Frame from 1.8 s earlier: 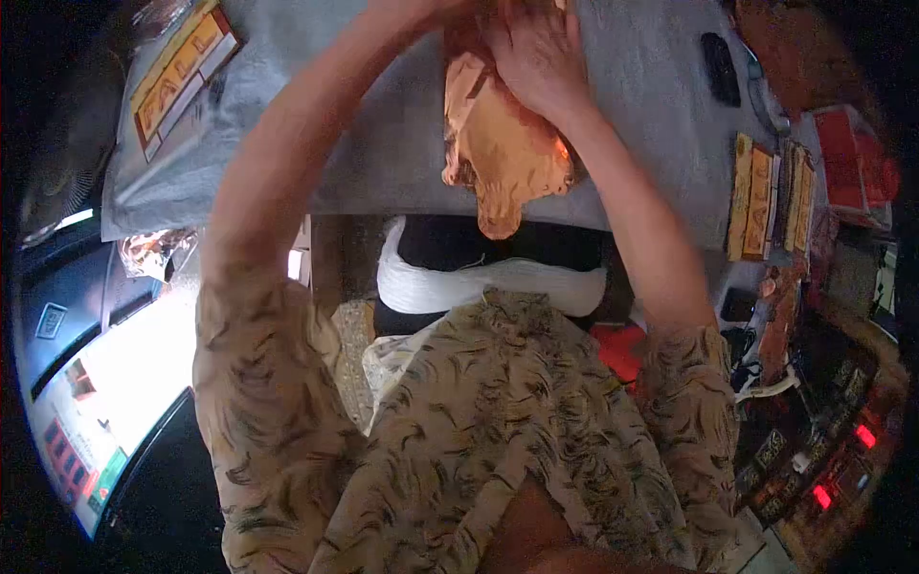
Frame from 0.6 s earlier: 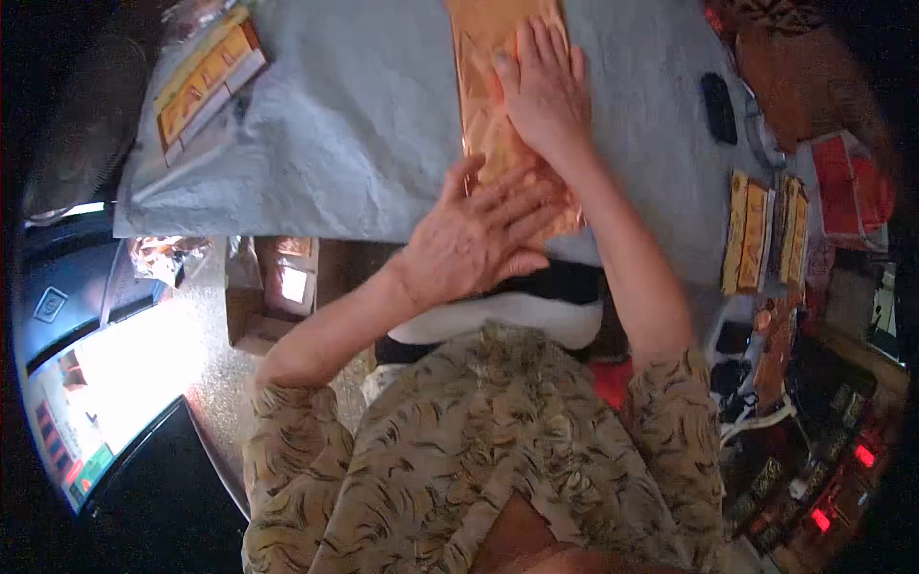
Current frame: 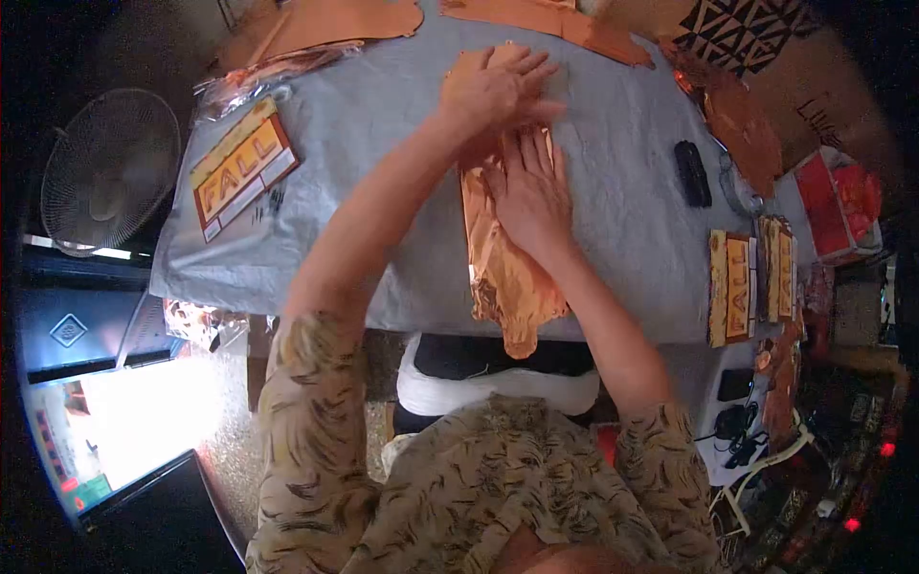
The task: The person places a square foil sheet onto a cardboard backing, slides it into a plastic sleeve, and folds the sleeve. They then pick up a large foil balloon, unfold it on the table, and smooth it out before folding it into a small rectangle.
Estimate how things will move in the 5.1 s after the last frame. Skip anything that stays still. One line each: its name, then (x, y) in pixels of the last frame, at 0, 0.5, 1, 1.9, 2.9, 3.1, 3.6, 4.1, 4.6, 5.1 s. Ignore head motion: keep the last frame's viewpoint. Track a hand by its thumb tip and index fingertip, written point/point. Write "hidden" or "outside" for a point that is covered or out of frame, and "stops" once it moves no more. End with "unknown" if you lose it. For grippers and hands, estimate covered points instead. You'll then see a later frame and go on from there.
left hand: (547, 106)/(555, 66) (552, 118)/(552, 66) (514, 99)/(512, 53) (533, 91)/(543, 85) (523, 137)/(547, 115) (498, 102)/(516, 71) (479, 94)/(455, 86) (490, 63)/(483, 67) (498, 48)/(494, 60) (492, 71)/(475, 75)
right hand: (491, 168)/(513, 128) (488, 168)/(508, 125) (484, 175)/(498, 134) (481, 179)/(498, 134) (495, 169)/(515, 130) (495, 170)/(514, 129) (500, 167)/(529, 128) (507, 165)/(542, 124) (523, 169)/(544, 121) (501, 172)/(514, 133)

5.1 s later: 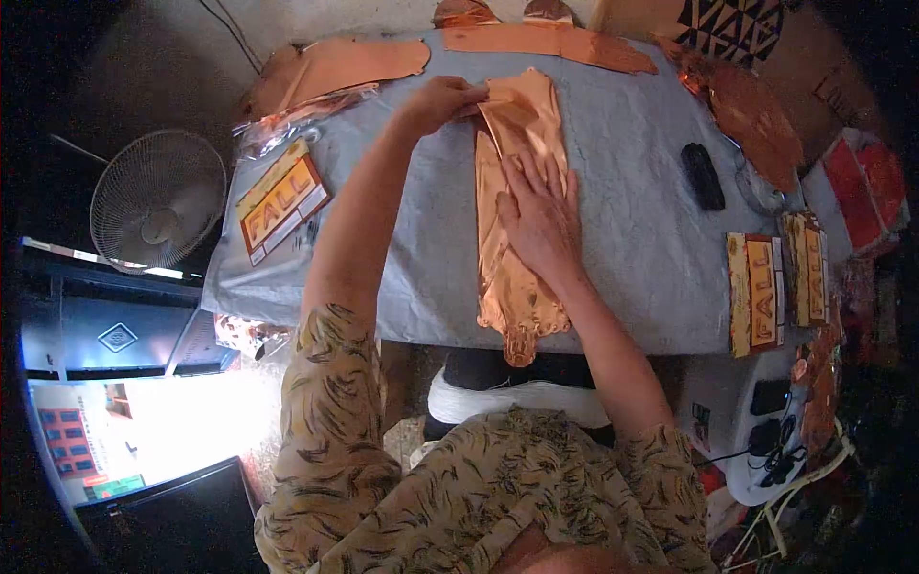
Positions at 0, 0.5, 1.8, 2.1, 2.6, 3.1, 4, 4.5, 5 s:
copper foil balloon: (523, 210) (524, 213) (523, 209) (523, 205) (524, 192) (525, 200) (512, 118) (515, 120) (519, 132)
left hand: (491, 100)/(479, 105) (530, 127)/(546, 102) (560, 152)/(570, 100) (561, 153)/(569, 101) (455, 219)/(484, 195) (496, 227)/(532, 183) (487, 135)/(489, 161) (497, 125)/(496, 161) (483, 176)/(480, 171)
right hand: (503, 196)/(514, 158) (496, 199)/(510, 159) (567, 219)/(537, 194) (570, 201)/(532, 190) (572, 202)/(533, 189) (569, 204)/(537, 193) (560, 173)/(567, 168) (562, 184)/(575, 179) (563, 182)/(573, 181)

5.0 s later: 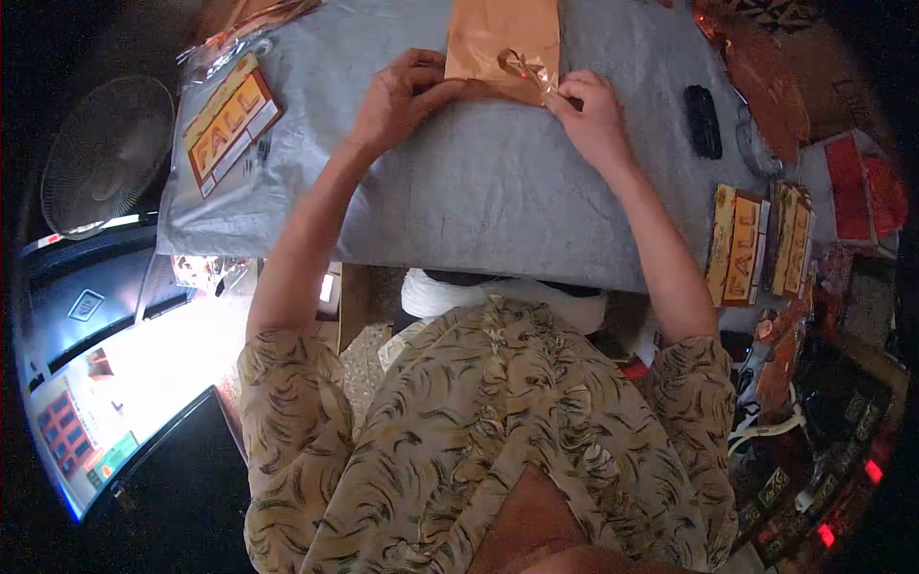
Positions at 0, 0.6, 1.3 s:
right hand: (549, 98)/(559, 99) (545, 90)/(560, 100) (503, 57)/(527, 16)

